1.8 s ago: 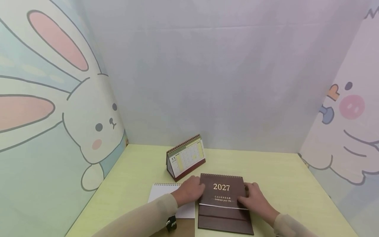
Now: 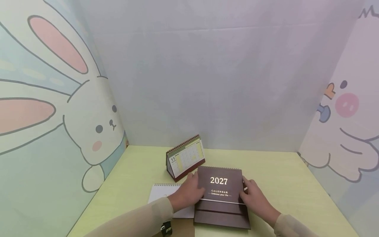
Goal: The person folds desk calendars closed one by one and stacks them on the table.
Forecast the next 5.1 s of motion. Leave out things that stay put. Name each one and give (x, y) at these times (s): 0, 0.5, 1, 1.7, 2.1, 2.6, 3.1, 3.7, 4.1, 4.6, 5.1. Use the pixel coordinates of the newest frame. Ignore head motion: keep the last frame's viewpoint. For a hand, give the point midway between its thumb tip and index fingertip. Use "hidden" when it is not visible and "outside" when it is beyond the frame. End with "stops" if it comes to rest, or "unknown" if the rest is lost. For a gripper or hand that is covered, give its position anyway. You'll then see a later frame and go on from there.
brown 2027 desk calendar: (221, 196) (217, 197) (213, 198) (205, 201) (200, 202) (193, 203) (189, 204) (182, 206) (176, 207) (174, 208) (171, 209)
left hand: (200, 180) (200, 181) (196, 183) (185, 185) (182, 186) (177, 189) (171, 191) (165, 194) (159, 196) (158, 198) (155, 199)
right hand: (243, 187) (237, 186) (232, 186) (224, 188) (218, 190) (212, 190) (206, 192) (198, 196) (193, 197) (190, 200) (187, 201)

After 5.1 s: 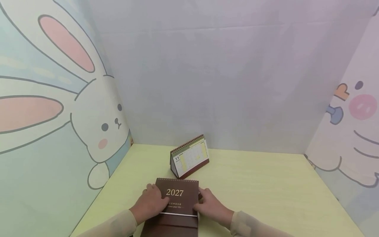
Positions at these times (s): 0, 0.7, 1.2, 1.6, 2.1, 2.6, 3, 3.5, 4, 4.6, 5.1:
left hand: (158, 198) (159, 202) (159, 202) (159, 202) (159, 201) (162, 171) (165, 163) (166, 159) (167, 160) (171, 162) unknown
right hand: (191, 202) (191, 204) (191, 203) (191, 204) (196, 203) (210, 176) (212, 164) (210, 159) (209, 155) (203, 154) (204, 155)

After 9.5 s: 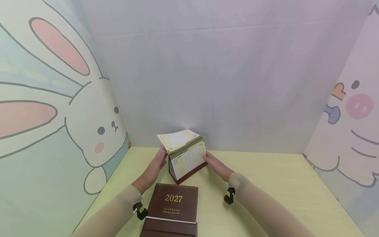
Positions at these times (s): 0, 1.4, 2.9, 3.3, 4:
left hand: (164, 146) (164, 146) (167, 148) (168, 150) (168, 153)

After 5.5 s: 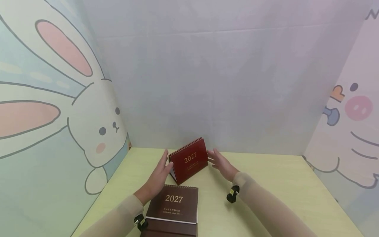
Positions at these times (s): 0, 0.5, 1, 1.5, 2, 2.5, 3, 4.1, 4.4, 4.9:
red 2027 desk calendar: (189, 161) (190, 161) (189, 161) (189, 161) (190, 160) (190, 156) (192, 156) (201, 161) (205, 165) (211, 173)
left hand: (168, 157) (174, 160) (175, 162) (175, 163) (175, 160) (175, 157) (177, 155) (182, 154) (184, 154) (191, 157)

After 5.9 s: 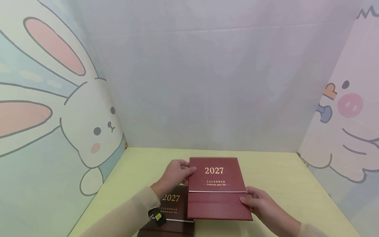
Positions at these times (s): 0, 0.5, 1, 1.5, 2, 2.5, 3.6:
red 2027 desk calendar: (217, 187) (221, 193) (223, 199) (224, 203) stops
left hand: (195, 171) (198, 178) (202, 185) (205, 192) (205, 197) (205, 197) (208, 188)
right hand: (239, 201) (242, 206) (243, 213) (245, 214) (243, 213) (242, 213) (245, 203)

